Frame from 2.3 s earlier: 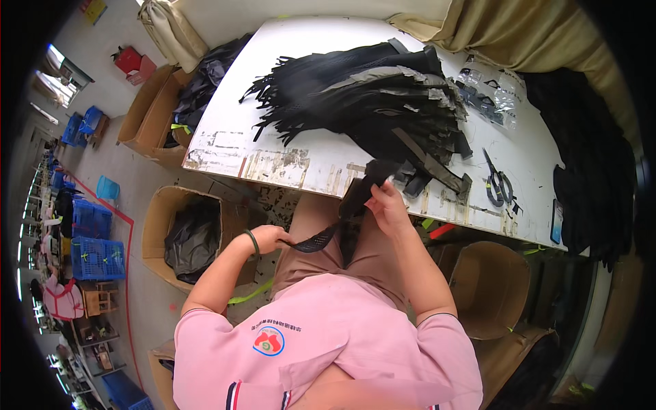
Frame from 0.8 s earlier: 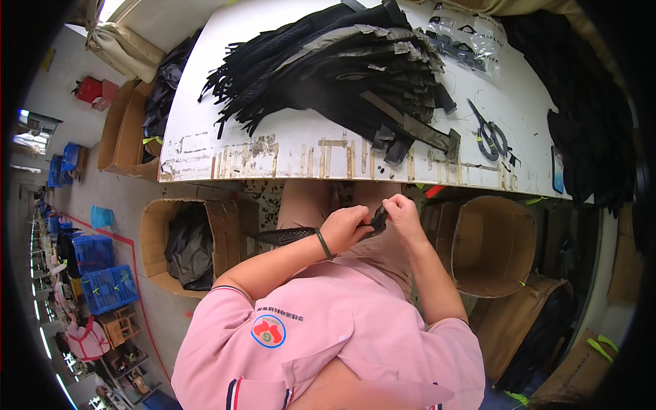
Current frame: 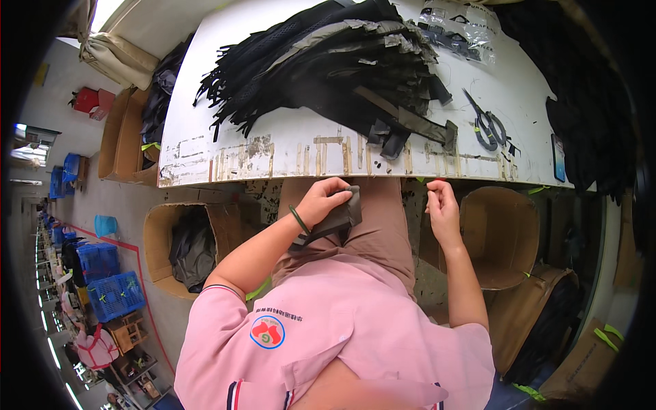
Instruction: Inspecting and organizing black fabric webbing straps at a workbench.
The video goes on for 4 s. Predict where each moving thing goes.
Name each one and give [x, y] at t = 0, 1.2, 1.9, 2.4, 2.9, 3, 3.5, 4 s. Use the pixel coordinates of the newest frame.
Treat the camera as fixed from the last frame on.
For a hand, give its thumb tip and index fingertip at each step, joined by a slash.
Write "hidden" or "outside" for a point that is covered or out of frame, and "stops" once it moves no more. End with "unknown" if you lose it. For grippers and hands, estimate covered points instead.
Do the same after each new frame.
black and grey mesh strap: [334, 218] [352, 243] [352, 243] [352, 243] [352, 243] [352, 243] [352, 243] hidden
black and grey mesh strap: [400, 115] [381, 142] [370, 211] [371, 221] [358, 218] [359, 218] [370, 203] [343, 234]
left hand: [351, 196]/[352, 193] [361, 157]/[363, 130] [390, 201]/[378, 192] [385, 215]/[378, 210] [375, 194]/[383, 185] [374, 197]/[383, 188] [372, 230]/[369, 221] [295, 217]/[291, 204]
right hand: [431, 193]/[430, 189] [409, 187]/[411, 175] [403, 189]/[403, 177] [392, 192]/[392, 200] [394, 208]/[391, 204] [390, 210]/[395, 206] [397, 197]/[402, 181] [412, 210]/[423, 207]

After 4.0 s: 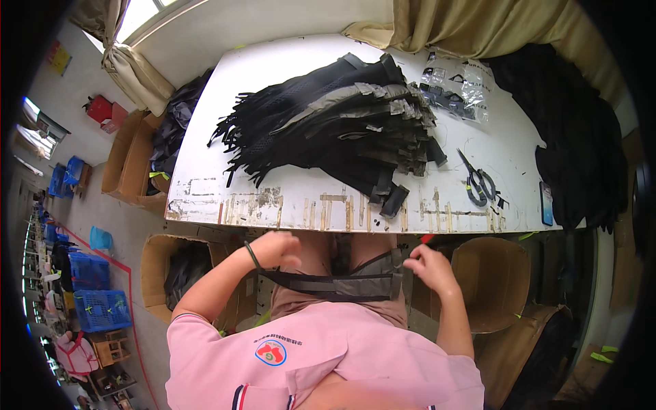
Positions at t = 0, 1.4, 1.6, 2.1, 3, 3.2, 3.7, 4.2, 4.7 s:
black and grey mesh strap: hidden [362, 218] [356, 238] [355, 262] [347, 261] [349, 263] [351, 278] [346, 291] [346, 291]
black and grey mesh strap: hidden hidden hidden hidden hidden hidden hidden [366, 194] [375, 231]
left hand: [299, 265]/[296, 253] [361, 218]/[355, 209] [363, 226]/[355, 221] [364, 243]/[357, 239] [363, 243]/[360, 252] [367, 248]/[364, 257] [313, 285]/[303, 277] [359, 211]/[360, 193] [385, 218]/[376, 210]
right hand: [407, 264]/[417, 261] [378, 201]/[386, 182] [370, 217]/[371, 205] [372, 223]/[372, 231] [371, 246]/[373, 240] [376, 241]/[378, 233] [419, 255]/[419, 261] [386, 198]/[394, 198] [397, 215]/[407, 200]

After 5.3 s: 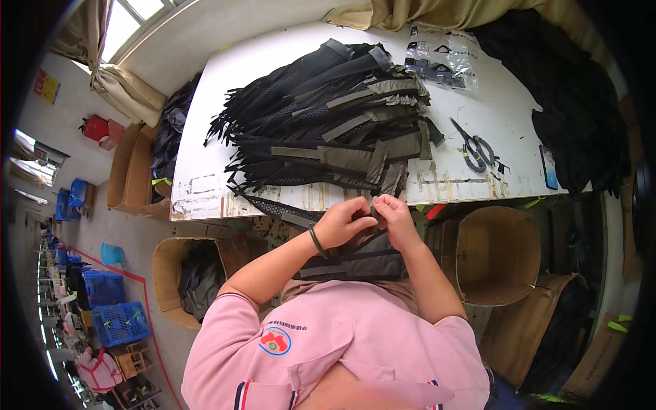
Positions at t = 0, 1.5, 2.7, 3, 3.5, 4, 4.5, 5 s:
black and grey mesh strap: [359, 236] [352, 239] [345, 269] [345, 269] [345, 269] [345, 269] [345, 269] hidden
black and grey mesh strap: [333, 156] [333, 156] [369, 183] [366, 209] [358, 231] [358, 228] [365, 229] [360, 264]
left hand: [375, 225]/[366, 218] [369, 232]/[372, 225] [378, 174]/[369, 169] [375, 196]/[363, 191] [368, 215]/[367, 212] [365, 217]/[371, 212] [359, 245]/[359, 240] [333, 283]/[320, 270]
right hand: [378, 200]/[377, 208] [377, 218]/[381, 220] [379, 182]/[391, 163] [379, 180]/[383, 178] [383, 205]/[377, 205] [374, 222]/[373, 220] [391, 224]/[397, 226] [426, 155]/[440, 146]

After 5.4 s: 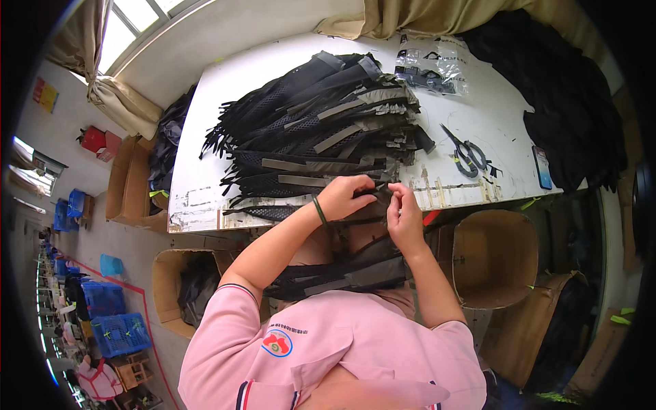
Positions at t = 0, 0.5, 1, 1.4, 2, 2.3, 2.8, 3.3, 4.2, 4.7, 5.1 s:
black and grey mesh strap: [364, 209] [364, 241] [366, 254] [350, 244] [355, 242] [352, 273] [349, 280] [349, 280] [349, 280] [349, 280] hidden
black and grey mesh strap: hidden [336, 185] [336, 185] [336, 185] [336, 185] [336, 185] [355, 204] [365, 234] [359, 246] [354, 248] [360, 276]
left hand: [374, 198]/[370, 185] [379, 228]/[366, 224] [372, 241]/[366, 236] [356, 220]/[363, 215] [365, 245]/[365, 244] [324, 280]/[314, 274] [359, 201]/[359, 190] [381, 220]/[367, 215] [366, 226]/[372, 225] [376, 236]/[377, 239] [355, 282]/[347, 277]
right hand: [394, 197]/[395, 184] [382, 217]/[381, 210] [377, 224]/[375, 233] [370, 235]/[365, 234] [375, 239]/[377, 227] [409, 255]/[414, 251] [377, 221]/[385, 219] [384, 217]/[390, 204] [383, 241]/[375, 240] [398, 224]/[401, 215] [410, 246]/[417, 240]

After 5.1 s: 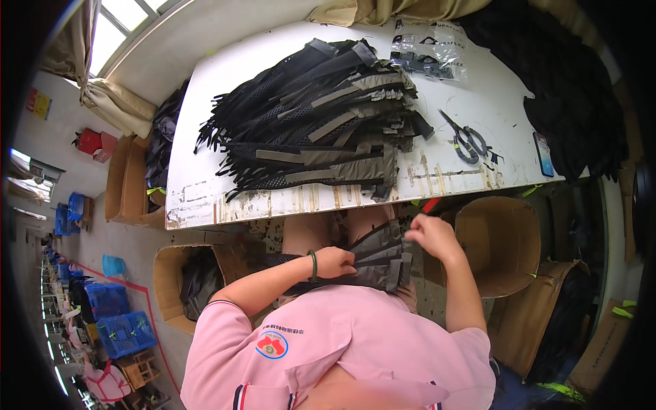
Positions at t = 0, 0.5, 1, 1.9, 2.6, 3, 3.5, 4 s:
black and grey mesh strap: [361, 266] [346, 270] [346, 270] [346, 270] [346, 270] [346, 270] hidden hidden
black and grey mesh strap: [341, 172] [355, 189] [361, 226] [352, 239] [357, 232] [350, 235] [355, 251] [352, 262]
left hand: [356, 272]/[347, 267] [359, 187]/[356, 175] [375, 212]/[362, 207] [362, 220]/[371, 217] [370, 217]/[372, 221] [368, 217]/[370, 222] [332, 266]/[321, 256] [346, 166]/[347, 152]
right hand: [411, 235]/[418, 229] [379, 198]/[387, 193] [384, 203]/[384, 191] [373, 234]/[363, 230] [388, 213]/[390, 207] [404, 203]/[408, 195] [410, 224]/[415, 224] [406, 235]/[418, 225]

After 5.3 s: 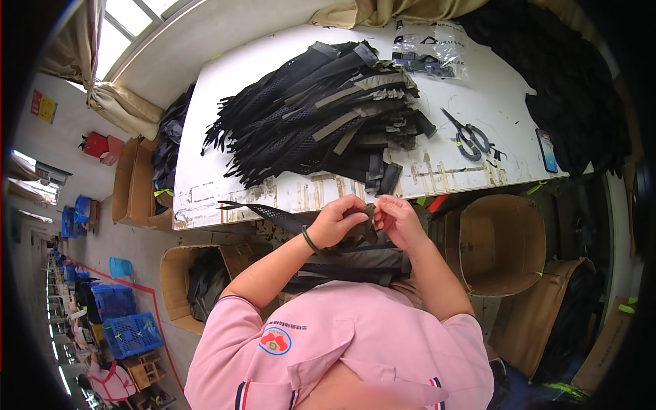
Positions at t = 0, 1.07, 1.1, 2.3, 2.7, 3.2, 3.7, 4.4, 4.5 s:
black and grey mesh strap: [351, 231] [345, 230] [344, 230] [349, 262] stops
black and grey mesh strap: hidden hidden hidden hidden hidden [351, 131] [354, 140] [387, 204] [386, 209]
left hand: [365, 219]/[364, 212] [364, 206]/[368, 214] [363, 206]/[367, 214] [318, 169]/[337, 152] [345, 141]/[340, 105] [324, 158]/[343, 135] [348, 160]/[342, 143] [385, 211]/[374, 207] [385, 217]/[375, 213]
right hand: [380, 203]/[377, 210] [381, 200]/[385, 193] [381, 199]/[384, 193] [369, 191]/[364, 171] [376, 186]/[365, 172] [374, 186]/[367, 172] [405, 134]/[412, 118] [392, 178]/[397, 182] [392, 183]/[394, 191]

